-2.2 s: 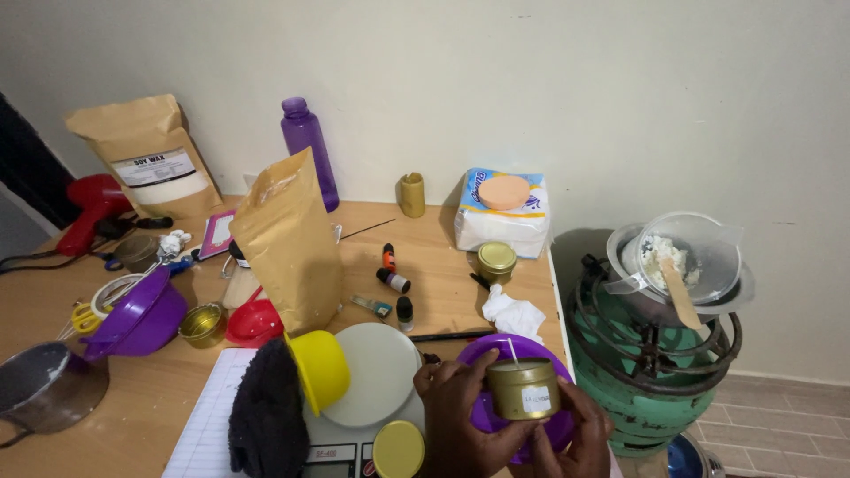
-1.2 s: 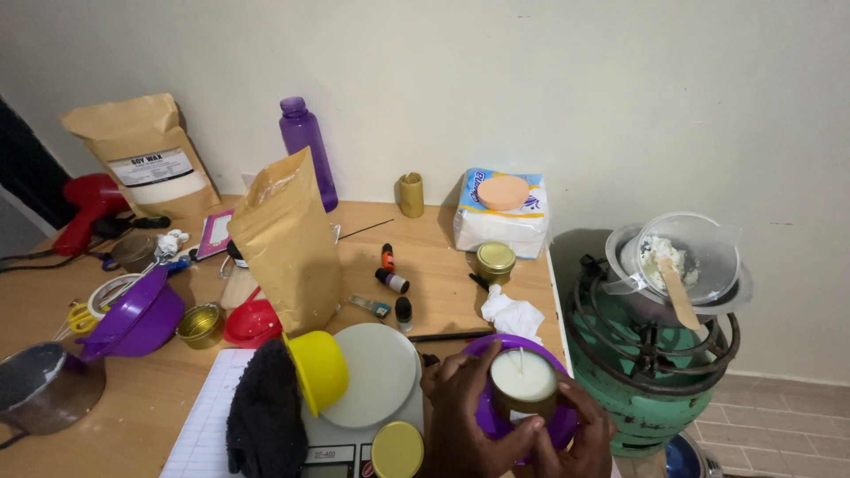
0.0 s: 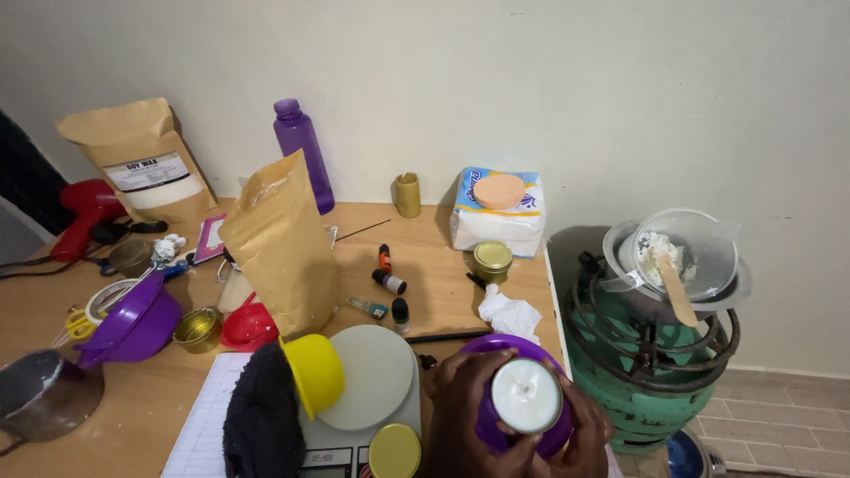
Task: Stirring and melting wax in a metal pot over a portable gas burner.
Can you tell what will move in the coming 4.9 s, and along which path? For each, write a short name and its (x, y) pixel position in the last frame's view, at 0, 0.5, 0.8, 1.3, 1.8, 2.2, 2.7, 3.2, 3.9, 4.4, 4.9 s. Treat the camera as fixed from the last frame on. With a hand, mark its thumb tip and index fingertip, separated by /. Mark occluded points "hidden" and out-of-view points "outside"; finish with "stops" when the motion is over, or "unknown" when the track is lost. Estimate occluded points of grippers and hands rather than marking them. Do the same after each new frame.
left hand: (527, 431)/(507, 360) (533, 425)/(508, 349) (534, 417)/(508, 351) (532, 418)/(513, 360) (533, 425)/(519, 359) (536, 428)/(515, 360) (540, 432)/(503, 359) (540, 430)/(495, 359) (541, 426)/(497, 358) (542, 417)/(504, 355) (543, 427)/(498, 357)
right hand: (523, 416)/(561, 383) (519, 410)/(556, 374) (523, 411)/(555, 373) (521, 411)/(559, 376) (529, 407)/(552, 380) (546, 413)/(554, 379) (504, 419)/(551, 377) (524, 417)/(552, 374) (542, 415)/(554, 372) (529, 413)/(555, 374) (514, 421)/(556, 377)

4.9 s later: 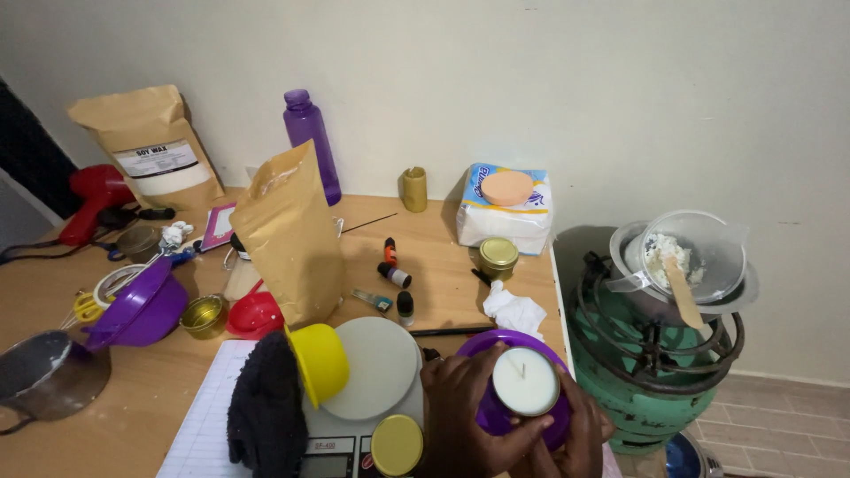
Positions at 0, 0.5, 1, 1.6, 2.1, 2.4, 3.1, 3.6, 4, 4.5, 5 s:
left hand: (547, 423)/(505, 352) (543, 417)/(502, 344) (541, 407)/(501, 342) (539, 402)/(498, 340) (541, 408)/(499, 339) (547, 423)/(521, 352) (546, 419)/(501, 344) (548, 418)/(503, 344) (547, 415)/(502, 345) (549, 424)/(504, 351) (560, 433)/(506, 356)

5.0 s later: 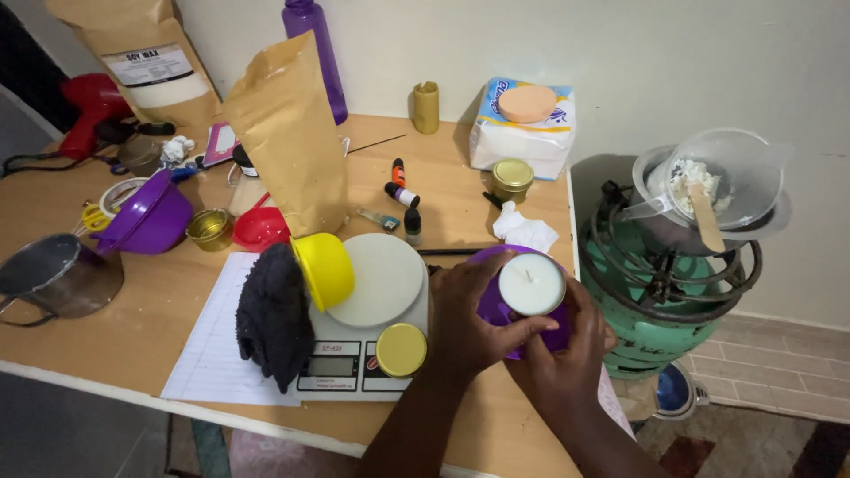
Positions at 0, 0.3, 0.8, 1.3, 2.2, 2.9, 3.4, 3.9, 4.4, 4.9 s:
gold candle tin with white wax: (531, 285) (538, 280) (533, 279) (534, 283) (531, 281) (523, 290) (518, 295) (516, 296) stops
left hand: (556, 328)/(508, 254) (552, 322)/(514, 250) (549, 315)/(511, 247) (539, 310)/(517, 251) (538, 313)/(514, 252) (538, 322)/(517, 269) (529, 326)/(513, 278) (487, 280)/(474, 248) (363, 284)/(362, 272) (416, 366)/(396, 318)
right hand: (521, 328)/(564, 274) (534, 319)/(575, 271) (545, 315)/(572, 268) (519, 328)/(566, 270) (523, 323)/(570, 268) (578, 304)/(588, 275) (577, 301)/(584, 274) (572, 300)/(579, 274) (565, 299)/(571, 277) (562, 300)/(568, 277)

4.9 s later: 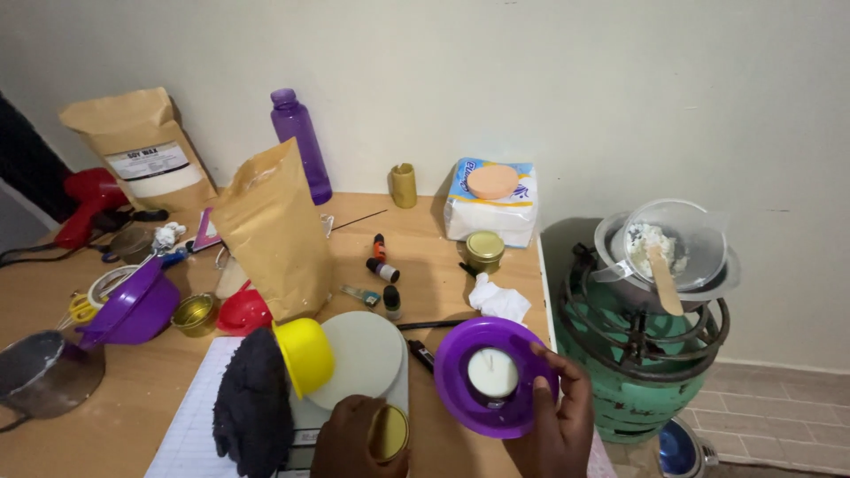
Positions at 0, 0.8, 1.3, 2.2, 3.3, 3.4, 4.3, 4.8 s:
gold candle tin with white wax: (491, 377) (499, 377) (489, 371) (445, 276) (428, 246) (427, 244) (420, 248) (420, 248)
purple plastic bowl: (495, 377) (501, 377) (491, 374) (440, 280) (425, 249) (424, 248) (416, 248) (416, 248)
gold tin lid: (388, 433) (504, 368) (492, 362) (449, 266) (427, 238) (426, 237) (418, 240) (418, 240)
wooden stirring stick: (663, 280) (663, 280) (663, 280) (663, 280) (663, 280) (663, 280) (663, 280) (679, 246)
clear plastic measuring jug: (673, 246) (673, 246) (673, 246) (673, 246) (673, 246) (673, 246) (673, 246) (674, 227)
left hand: (406, 454)/(384, 402) (505, 398)/(512, 345) (513, 416)/(509, 404) (454, 305)/(462, 304) (451, 272)/(441, 270) (440, 264)/(438, 269) (597, 270)/(586, 267) (642, 275)/(618, 272)
right hand: (542, 382)/(546, 357) (561, 380)/(558, 359) (561, 385)/(569, 369) unknown

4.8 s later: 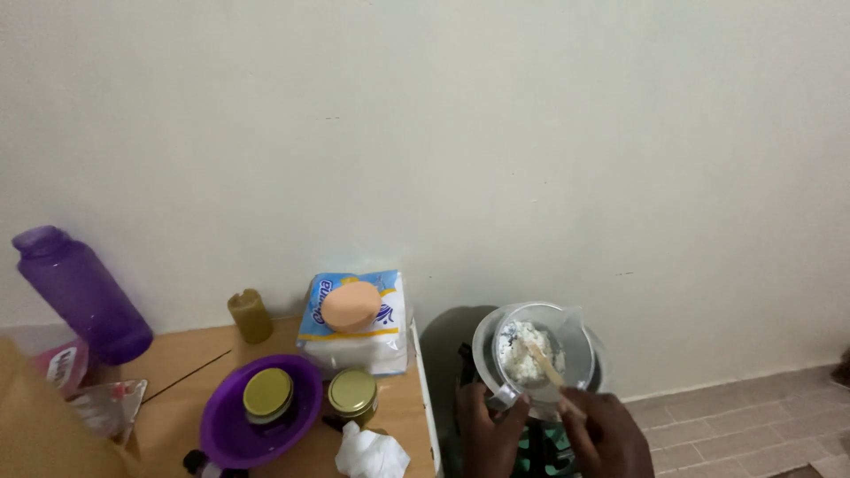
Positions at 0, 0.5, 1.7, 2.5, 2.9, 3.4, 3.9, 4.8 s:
wooden stirring stick: (551, 374) (577, 354) (574, 366) (558, 366) (556, 375) (543, 397) (571, 368) (570, 373)
left hand: (525, 396)/(502, 392) (498, 384)/(511, 399) (507, 387)/(514, 429) (510, 389)/(520, 419) (509, 387)/(520, 415) (507, 385)/(520, 415) (506, 385)/(519, 419) (507, 385)/(515, 428)
right hand: (565, 409)/(558, 391) (630, 347)/(608, 348) (586, 374)/(585, 376) (573, 369)/(569, 371) (574, 377)/(568, 379) (544, 397)/(547, 398) (607, 342)/(596, 360) (573, 364)/(582, 373)

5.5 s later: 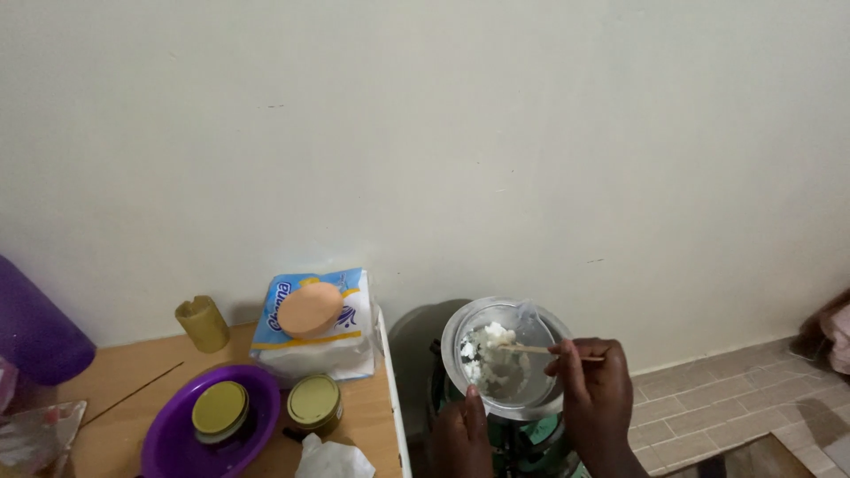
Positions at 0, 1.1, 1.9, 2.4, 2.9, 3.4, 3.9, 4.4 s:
wooden stirring stick: (539, 351) (534, 341) (541, 355) (513, 364) (524, 381) (510, 389) (511, 366) (502, 391)
left hand: (470, 387)/(477, 434) (471, 386)/(477, 434) (470, 386)/(478, 436) (473, 389)/(490, 425) (472, 388)/(491, 432) (473, 387)/(493, 434) (473, 389)/(491, 421) (473, 385)/(492, 431)
right hand: (566, 343)/(569, 351) (557, 333)/(552, 338) (551, 340)/(549, 352) (514, 355)/(511, 362) (526, 367)/(533, 375) (506, 385)/(517, 391) (515, 342)/(523, 352) (488, 385)/(500, 398)

